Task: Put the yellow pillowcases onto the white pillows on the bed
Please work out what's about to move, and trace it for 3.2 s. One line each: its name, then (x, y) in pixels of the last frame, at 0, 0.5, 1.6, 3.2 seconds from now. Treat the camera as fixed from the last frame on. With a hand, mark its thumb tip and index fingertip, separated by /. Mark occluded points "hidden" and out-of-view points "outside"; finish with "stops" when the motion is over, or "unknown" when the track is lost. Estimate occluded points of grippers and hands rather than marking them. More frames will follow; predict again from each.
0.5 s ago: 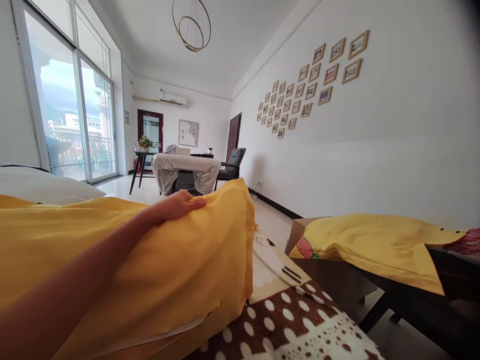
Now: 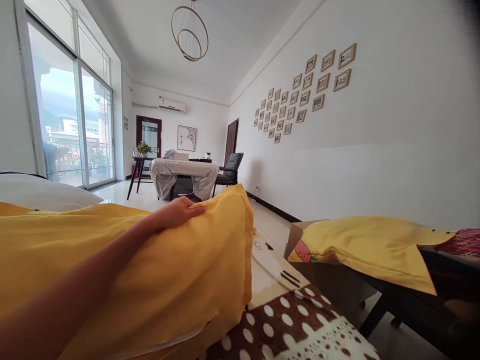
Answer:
pillow in yellow pillowcase: (127, 280) (123, 284) (120, 290) (135, 248)
left hand: (209, 208)/(194, 224) (216, 221)/(200, 235) (259, 215)/(242, 222) (195, 137)/(164, 146)

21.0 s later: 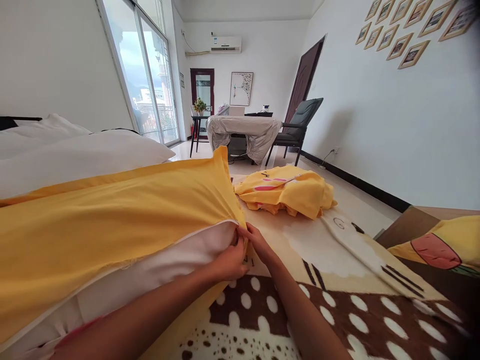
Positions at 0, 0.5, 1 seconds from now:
pillow in yellow pillowcase: (120, 240) (130, 244) (144, 251)

